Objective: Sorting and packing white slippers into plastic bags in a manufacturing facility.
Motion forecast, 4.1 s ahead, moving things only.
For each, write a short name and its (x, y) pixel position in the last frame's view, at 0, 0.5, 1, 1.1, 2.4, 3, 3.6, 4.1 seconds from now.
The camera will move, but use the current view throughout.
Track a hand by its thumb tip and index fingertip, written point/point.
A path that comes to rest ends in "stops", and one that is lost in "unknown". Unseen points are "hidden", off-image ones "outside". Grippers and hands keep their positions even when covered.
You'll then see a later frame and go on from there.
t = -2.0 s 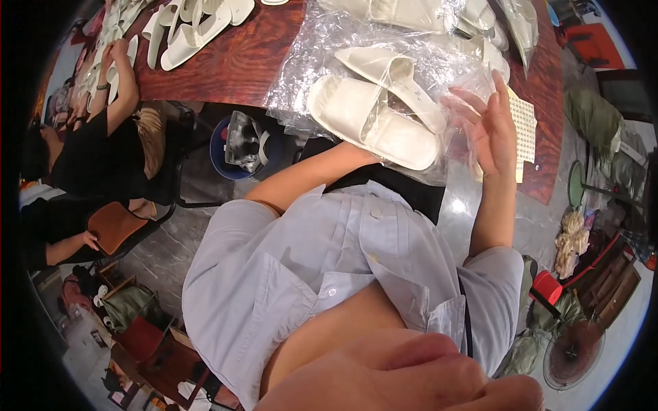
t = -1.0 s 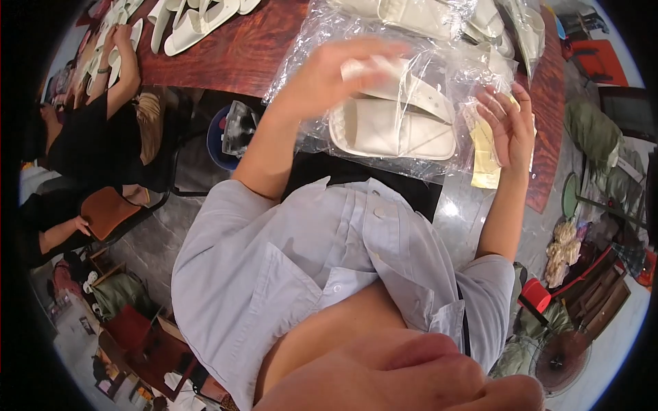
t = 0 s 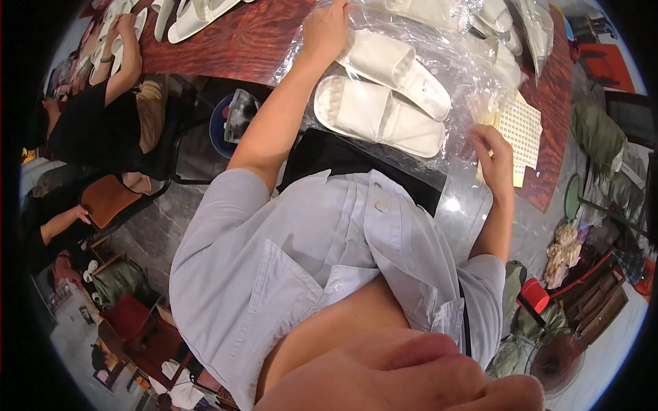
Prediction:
pair of white slippers: (385, 95) (385, 96) (381, 94) (383, 94) (483, 122) (451, 131) (448, 97) (444, 99)
clear plastic bag: (399, 95) (396, 96) (400, 93) (402, 93) (385, 88) (358, 74) stops
left hand: (349, 14)/(346, 11) (342, 13)/(340, 10) (347, 17)/(345, 12) (347, 19)/(346, 14) (421, 100)/(430, 71) (416, 75)/(423, 52) (416, 86)/(423, 62) (414, 68)/(413, 37)
right hand: (476, 145)/(475, 130) (480, 154)/(479, 138) (408, 124)/(388, 112) (389, 119)/(383, 109) (489, 126)/(486, 118) (469, 149)/(474, 127) (451, 101)/(450, 86) (439, 100)/(442, 85)

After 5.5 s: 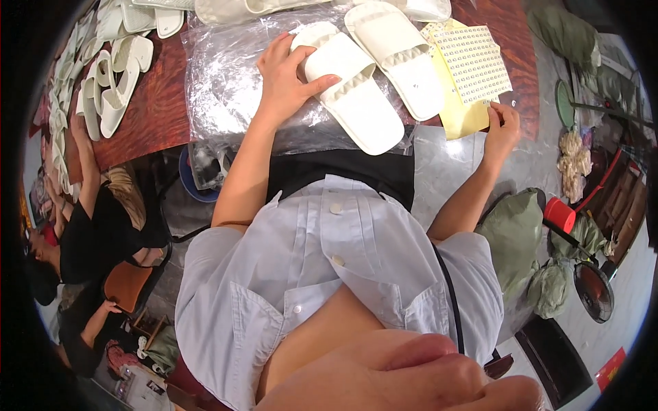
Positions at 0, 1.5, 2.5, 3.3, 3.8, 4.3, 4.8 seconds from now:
pair of white slippers: (372, 74) (372, 73) (374, 71) (375, 65) (378, 72) (377, 57) (422, 32)
small size sticker: (487, 103) (487, 103) (491, 102) (401, 127) (383, 126) (391, 121) hidden
left hand: (334, 81)/(314, 52) (340, 80)/(318, 50) (338, 76)/(318, 48) (340, 74)/(319, 43) (345, 77)/(323, 45) (350, 70)/(329, 42) (355, 50)/(340, 16)
right hand: (492, 111)/(495, 106) (493, 111)/(495, 105) (492, 108)/(495, 104) (411, 125)/(408, 115) (389, 122)/(394, 113) (377, 94)/(373, 72) (438, 47)/(434, 37)

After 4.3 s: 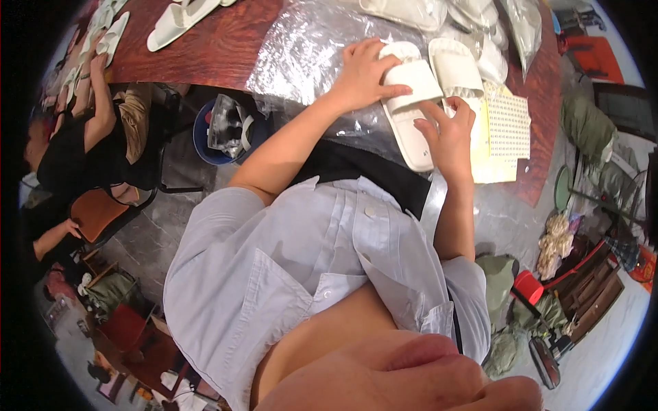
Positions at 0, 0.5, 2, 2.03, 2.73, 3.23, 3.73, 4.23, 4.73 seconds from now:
pair of white slippers: (434, 95) (478, 89) (474, 54) stops
pair of white slippers: (403, 10) (403, 10) outside outside outside (376, 93) (361, 68) (359, 66) (379, 80)
clear plastic bag: (411, 13) (411, 13) outside outside outside (382, 95) (361, 73) (359, 73) (379, 84)
left hand: (407, 96)/(397, 65) (420, 82)/(418, 47) (418, 111)/(425, 76) (418, 110)/(425, 76) (416, 108)/(423, 74) (390, 110)/(393, 73) (356, 57)/(360, 30) (294, 11)/outside (330, 19)/outside
right hand: (422, 125)/(427, 106) (488, 106)/(488, 98) (427, 16)/outside (430, 14)/outside outside (459, 121)/(463, 125) (438, 114)/(446, 118) (426, 105)/(434, 106) (475, 123)/(496, 112)

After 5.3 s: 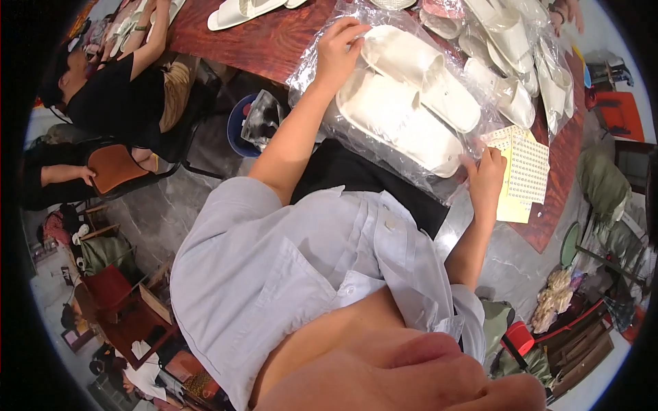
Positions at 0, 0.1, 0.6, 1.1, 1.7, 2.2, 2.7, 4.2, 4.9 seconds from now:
pair of white slippers: (409, 101) (405, 100) (404, 104) (410, 72) (405, 68) (396, 68) (391, 64) (476, 118) (420, 111)
clear plastic bag: (409, 105) (401, 102) (405, 100) (411, 68) (387, 61) (385, 68) (393, 68) (391, 79) (362, 71)
left hand: (365, 41)/(370, 25) (359, 41)/(364, 21) (354, 35)/(336, 21) (353, 13)/(349, 9) (351, 16)/(346, 4) (345, 30)/(347, 19) (344, 30)/(349, 20) (417, 80)/(424, 57) unknown
right hand: (467, 162)/(477, 148) (464, 162)/(476, 147) (466, 142)/(476, 124) (472, 105)/(479, 87) (465, 119)/(460, 108) (419, 89)/(408, 65) (395, 79)/(386, 62) (484, 133)/(481, 125) (468, 150)/(456, 116)

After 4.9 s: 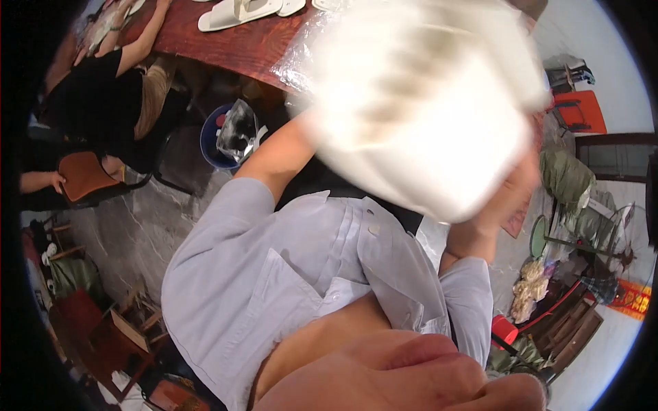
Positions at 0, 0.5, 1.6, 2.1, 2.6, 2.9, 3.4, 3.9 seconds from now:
pair of white slippers: (427, 103) (307, 31) (413, 89) (408, 96) stops
right hand: (467, 132)/(455, 107) (306, 29)/(308, 23) (439, 98)/(439, 93) (431, 97)/(435, 94) (432, 101)/(436, 99) (441, 101)/(443, 100) (446, 129)/(448, 128) (447, 131)/(455, 125)

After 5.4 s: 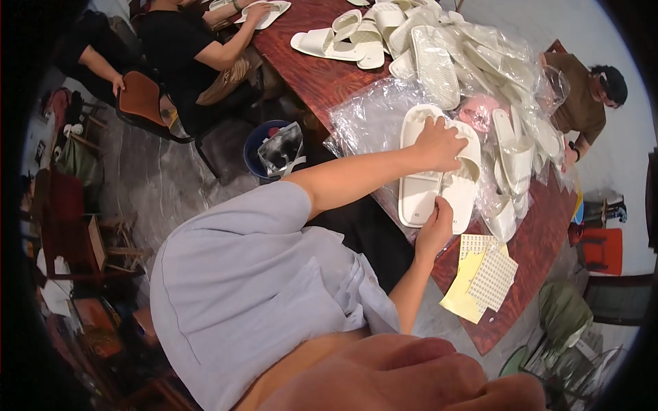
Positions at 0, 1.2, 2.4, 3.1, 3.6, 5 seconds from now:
pair of white slippers: (439, 170) (363, 39) (336, 16) (336, 16) hidden hidden
bagged pair of white slippers: (514, 152) (514, 152) (514, 152) (523, 158) (540, 137) (420, 162)
left hand: (453, 164)/(462, 146) (362, 8)/outside (438, 204)/(452, 192) (445, 221)/(466, 200) (441, 218)/(464, 198) (452, 253)/(470, 241)
right hand: (437, 211)/(439, 199) (428, 213)/(437, 198) (451, 202)/(457, 187) (520, 140)/(522, 138) (602, 187)/(596, 180) (468, 210)/(481, 175)

